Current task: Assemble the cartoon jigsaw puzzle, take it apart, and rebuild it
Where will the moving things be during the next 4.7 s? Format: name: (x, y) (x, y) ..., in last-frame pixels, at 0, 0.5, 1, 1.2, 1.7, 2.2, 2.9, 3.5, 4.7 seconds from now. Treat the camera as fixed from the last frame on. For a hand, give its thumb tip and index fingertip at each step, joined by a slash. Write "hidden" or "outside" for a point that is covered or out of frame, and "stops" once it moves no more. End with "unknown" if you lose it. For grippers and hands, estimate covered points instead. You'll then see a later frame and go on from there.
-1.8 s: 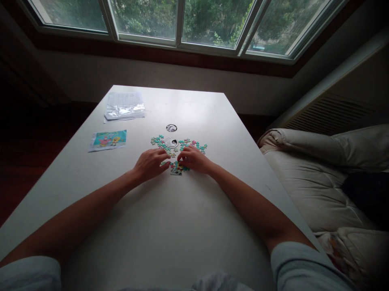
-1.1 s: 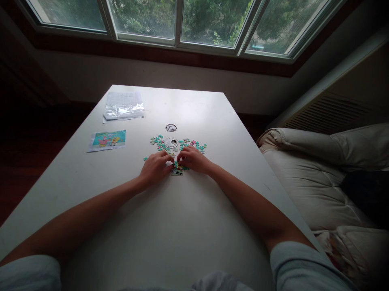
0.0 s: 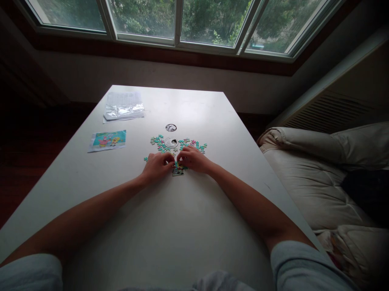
small teal jigsaw piece: hidden hidden hidden hidden hidden (197, 150) (195, 150) (181, 160) (174, 166)
left hand: (173, 162)/(173, 164) (173, 162)/(174, 164) (173, 163)/(172, 165) (172, 162)/(172, 165) (173, 165)/(172, 166) (172, 166)/(172, 166) (172, 166)/(171, 165) (173, 171)/(171, 161) (172, 174)/(170, 162)
right hand: (179, 163)/(178, 162) (180, 163)/(178, 162) (180, 163)/(178, 162) (180, 163)/(178, 162) (192, 145)/(189, 146) (207, 146)/(203, 146) (195, 154)/(194, 152) (183, 160)/(183, 160) (176, 167)/(175, 168)

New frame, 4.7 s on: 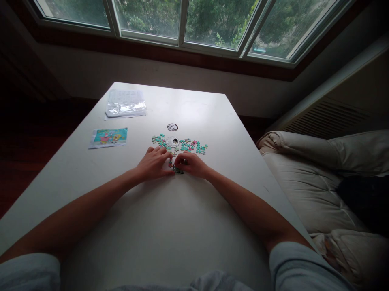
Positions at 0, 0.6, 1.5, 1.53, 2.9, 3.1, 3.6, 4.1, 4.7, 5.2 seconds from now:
left hand: (174, 173)/(172, 161) (174, 173)/(172, 161) (170, 172)/(173, 172) (170, 172)/(173, 172) (172, 162)/(174, 158) (173, 161)/(174, 159) (176, 160)/(175, 160) (175, 159)/(174, 160) (176, 162)/(175, 162) (177, 166)/(177, 164)
right hand: (178, 166)/(177, 166) (177, 166)/(176, 167) (180, 163)/(180, 162) (180, 163)/(179, 162) (180, 163)/(180, 162) (180, 163)/(179, 162) (180, 163)/(179, 162) (180, 164)/(179, 162) (180, 164)/(179, 162) (193, 151)/(191, 152)

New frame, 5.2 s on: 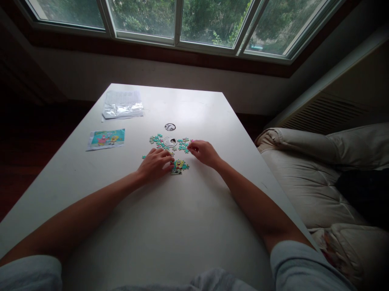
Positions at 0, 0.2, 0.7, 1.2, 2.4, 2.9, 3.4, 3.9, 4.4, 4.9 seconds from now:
small teal jigsaw piece: hidden (201, 149) (201, 149) (203, 150) (198, 155) (178, 157) (179, 159) (179, 160) (179, 160) hidden
left hand: (174, 165)/(174, 164) (174, 169)/(175, 167) (174, 168)/(175, 170) (173, 176)/(175, 176) (173, 173)/(180, 168) (175, 181)/(184, 177) (176, 180)/(184, 177) (177, 179)/(182, 177) (176, 176)/(183, 173) (175, 171)/(181, 168)
right hand: (190, 150)/(188, 152) (202, 149)/(204, 149) (203, 152)/(203, 151) (205, 151)/(203, 150) (202, 155)/(202, 155) (180, 158)/(178, 157) (181, 159)/(178, 158) (181, 159)/(179, 160) (187, 149)/(185, 151) (200, 140)/(196, 141)

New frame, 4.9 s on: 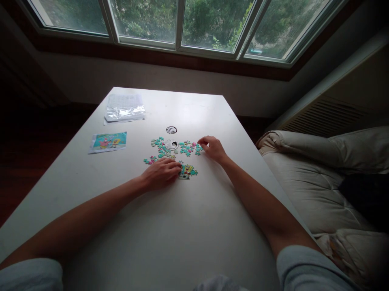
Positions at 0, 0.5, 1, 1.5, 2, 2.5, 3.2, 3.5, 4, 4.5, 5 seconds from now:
partly assembled cartoon puzzle section: (187, 172) (187, 174) (188, 182) stops
left hand: (177, 175)/(183, 172) (178, 176)/(180, 175) (181, 182)/(178, 183) (183, 183)/(179, 184) (164, 154)/(165, 151) (166, 157)/(164, 142) stops
right hand: (201, 144)/(198, 144) (196, 146)/(192, 147) (182, 149)/(179, 151) (188, 143)/(185, 145) (197, 142)/(193, 137) (182, 156)/(181, 143) (189, 149)/(185, 148) (185, 152)/(184, 151) stops

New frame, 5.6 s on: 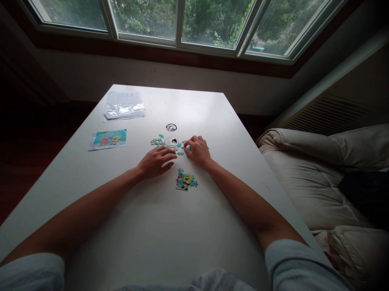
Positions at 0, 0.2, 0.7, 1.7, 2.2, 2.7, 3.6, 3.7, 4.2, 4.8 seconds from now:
partly assembled cartoon puzzle section: (186, 180) (186, 180) (187, 180) (186, 168) stops
left hand: (173, 163)/(178, 159) (178, 173)/(182, 171) (180, 188)/(186, 186) (177, 184)/(185, 173) stops
right hand: (185, 148)/(184, 147) (186, 149)/(185, 148) (185, 145)/(182, 143) (183, 154)/(179, 149) (183, 154)/(182, 153) (184, 160)/(181, 159) (183, 156)/(179, 152) (184, 156)/(180, 153) (183, 154)/(184, 153) (184, 156)/(181, 154)

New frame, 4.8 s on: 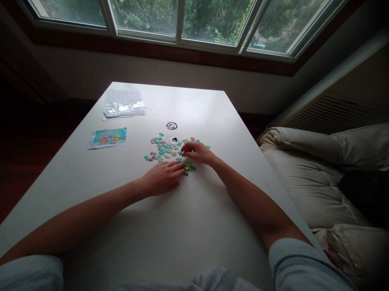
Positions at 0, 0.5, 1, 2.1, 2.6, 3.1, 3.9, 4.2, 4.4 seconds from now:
left hand: (179, 182)/(187, 171) (179, 183)/(187, 172) (179, 182)/(187, 172) (179, 183)/(187, 171) (180, 181)/(188, 173) (182, 180)/(187, 169) (167, 156)/(167, 156) (168, 158)/(169, 157) (169, 158)/(168, 156)
right hand: (185, 154)/(182, 153) (186, 158)/(181, 157) (183, 156)/(184, 156) (184, 157)/(186, 157) (188, 148)/(189, 150) (192, 143)/(190, 144) (194, 143)/(191, 143) (195, 142)/(192, 138) (189, 146)/(187, 140)

